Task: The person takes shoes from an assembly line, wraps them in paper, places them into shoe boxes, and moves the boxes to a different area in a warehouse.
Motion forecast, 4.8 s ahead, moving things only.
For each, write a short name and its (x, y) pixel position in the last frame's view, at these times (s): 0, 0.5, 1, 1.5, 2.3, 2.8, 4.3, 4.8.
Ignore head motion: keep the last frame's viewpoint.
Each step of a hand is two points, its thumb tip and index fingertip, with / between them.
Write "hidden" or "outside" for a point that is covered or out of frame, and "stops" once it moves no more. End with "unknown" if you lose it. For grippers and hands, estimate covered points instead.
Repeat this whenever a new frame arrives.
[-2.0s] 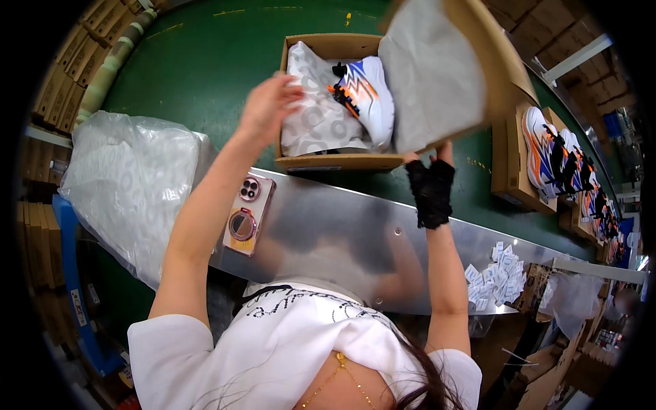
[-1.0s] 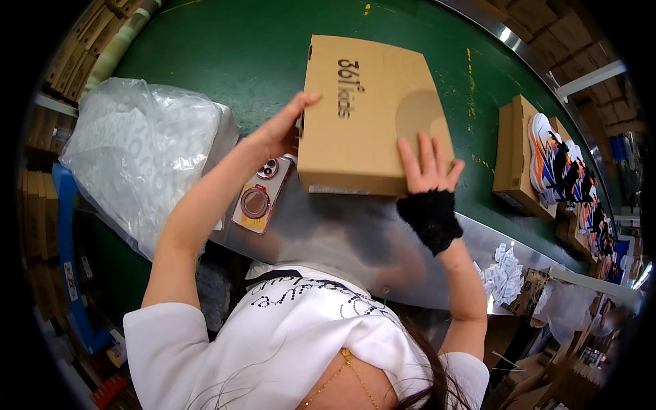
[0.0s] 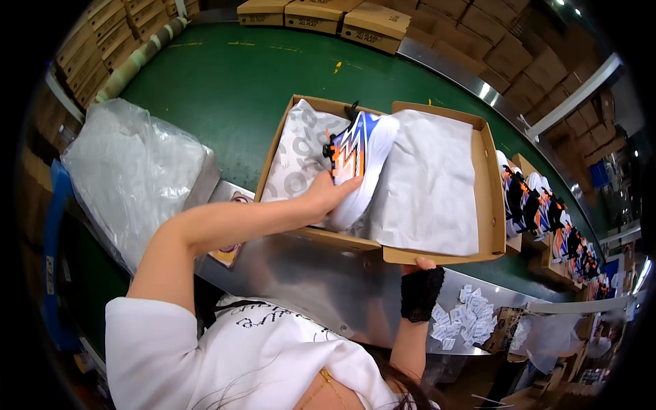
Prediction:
brown 361° kids shoe box: (369, 179) (379, 183) (377, 189) (374, 197) (340, 190) (345, 206) (343, 222) (358, 255)
white, blue and orange sneaker: (359, 164) (368, 191) (318, 140) (362, 182) hidden hidden hidden hidden
white patterned wrapping paper: (405, 179) (434, 165) (403, 185) (414, 190) hidden hidden hidden hidden
left hand: (359, 182)/(346, 171) (310, 234)/(310, 176) (295, 169)/(301, 159) (366, 186)/(359, 194) (282, 98)/(274, 101) (304, 120)/(301, 124) (278, 162)/(293, 165) (295, 185)/(302, 180)
right hand: (422, 260)/(430, 240) (421, 266)/(426, 243) (427, 257)/(434, 240) (421, 263)/(431, 248) (381, 259)/(367, 238) (380, 272)/(376, 255) (354, 291)/(361, 277) (353, 326)/(353, 314)

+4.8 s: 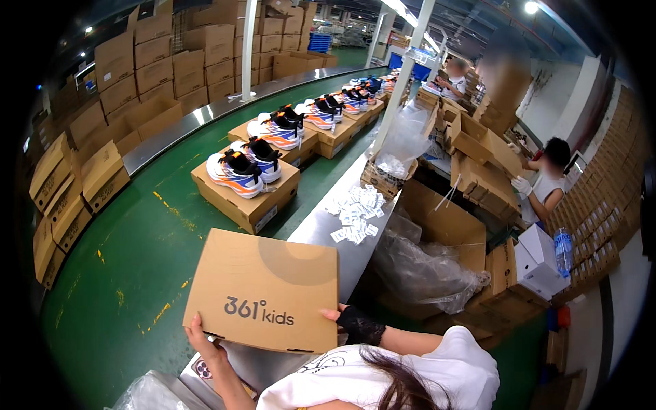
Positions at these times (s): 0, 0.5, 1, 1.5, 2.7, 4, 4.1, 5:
brown 361° kids shoe box: (266, 290) (332, 258) (456, 196) (374, 239) (323, 284) (323, 284) (323, 284) (303, 264)
white, blue and orange sneaker: hidden hidden hidden hidden (280, 273) (238, 284) (224, 289) (286, 272)
white patterned wrapping paper: hidden hidden hidden hidden (302, 228) (302, 228) (302, 228) (268, 259)
left hand: (194, 317)/(192, 311) (244, 260)/(236, 252) (375, 193)/(349, 182) (330, 248)/(307, 241) (238, 271)/(234, 277) (221, 366)/(222, 352) (207, 363)/(202, 343) (201, 288)/(208, 288)
right hand: (323, 309)/(316, 308) (379, 300)/(363, 290) (463, 237)/(448, 234) (397, 288)/(384, 283) (303, 284)/(297, 240) (275, 338)/(254, 289) (284, 323)/(256, 274) (361, 249)/(354, 237)

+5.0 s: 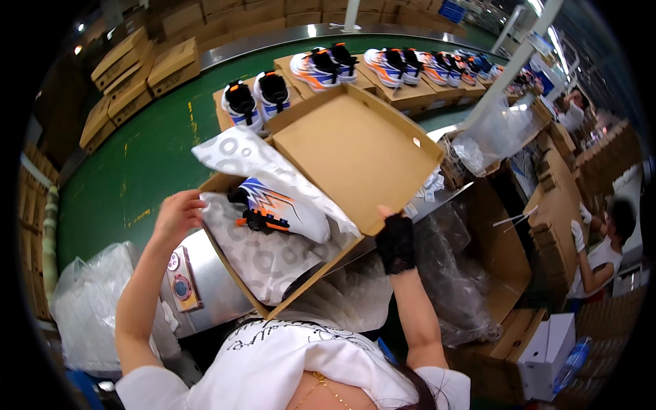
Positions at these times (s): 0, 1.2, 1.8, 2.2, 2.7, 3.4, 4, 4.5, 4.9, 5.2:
brown 361° kids shoe box: (302, 210) (315, 228) (499, 210) (549, 364) outside hidden outside (593, 370) (606, 327) (611, 299)
left hand: (190, 191)/(200, 194) (222, 189)/(230, 197) (428, 92)/(434, 90) (562, 168)/(561, 174) outside outside outside/(566, 393) (586, 370)/(591, 357) (602, 326)/(601, 320) (604, 290)/(600, 285)
right hand: (375, 226)/(374, 208) (348, 268)/(347, 258) (524, 294)/(510, 273) outside/(504, 409) outside unknown

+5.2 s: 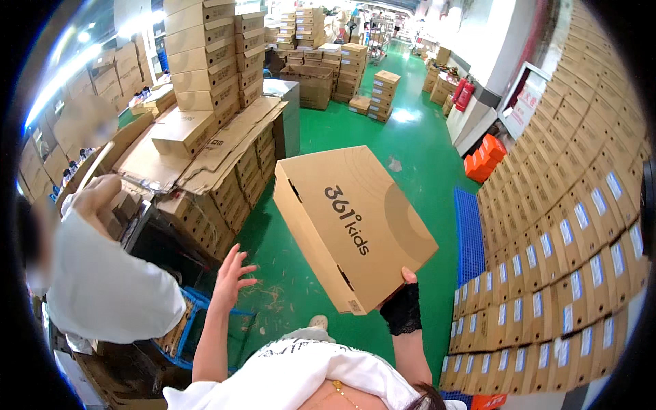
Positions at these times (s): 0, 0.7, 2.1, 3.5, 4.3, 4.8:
brown 361° kids shoe box: (352, 225) (352, 93) (259, 83) (235, 91) stops
white, blue and orange sneaker: hidden hidden hidden (249, 56) (253, 48) (240, 66)
left hand: (238, 254)/(237, 246) (336, 102)/(330, 105) (260, 79)/(257, 86) (261, 54)/(252, 55) (247, 41)/(250, 44) (240, 62)/(237, 69)
right hand: (407, 270)/(384, 259) (379, 105)/(377, 110) (278, 75)/(270, 66) (261, 54)/(252, 56) (256, 47)/(251, 51) (255, 57)/(247, 57)

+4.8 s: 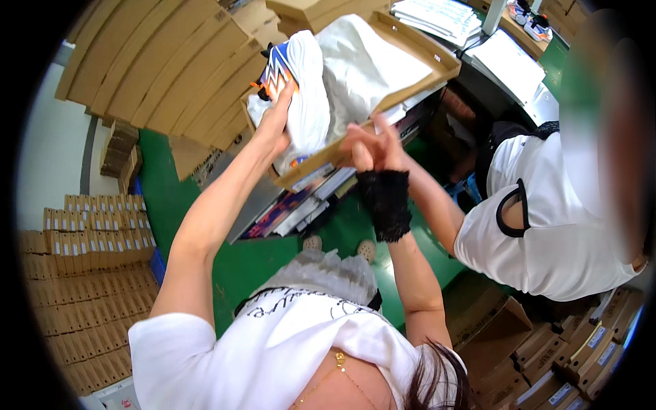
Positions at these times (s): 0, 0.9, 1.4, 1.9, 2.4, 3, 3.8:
white, blue and orange sneaker: (297, 90) (315, 109) hidden hidden hidden hidden hidden
left hand: (291, 82)/(308, 87) (205, 156)/(219, 157) (171, 305)/(180, 303) (145, 255)/(150, 253) (179, 281)/(182, 284) (125, 178)/(127, 179) (132, 114)/(133, 116)
right hand: (355, 148)/(381, 115) (369, 245)/(373, 233) (345, 296)/(345, 298) (266, 277)/(272, 277) (175, 182)/(181, 179) (188, 166)/(188, 168) (169, 103)/(168, 105)

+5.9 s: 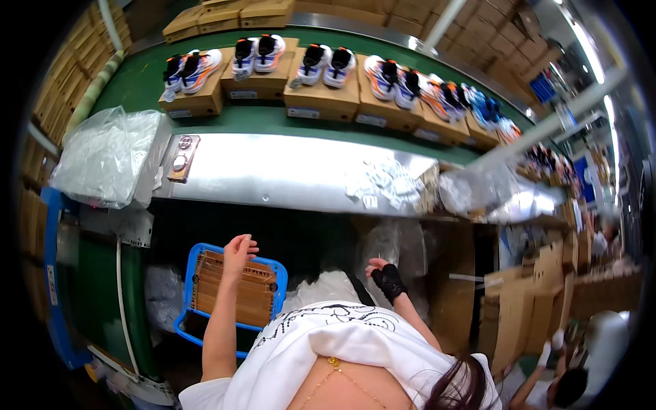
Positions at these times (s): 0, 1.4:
brown cardboard shoe box: (260, 77) (262, 50)
left hand: (246, 237)/(250, 237) (164, 94)/(168, 98)
right hand: (369, 269)/(369, 261) (264, 94)/(263, 103)

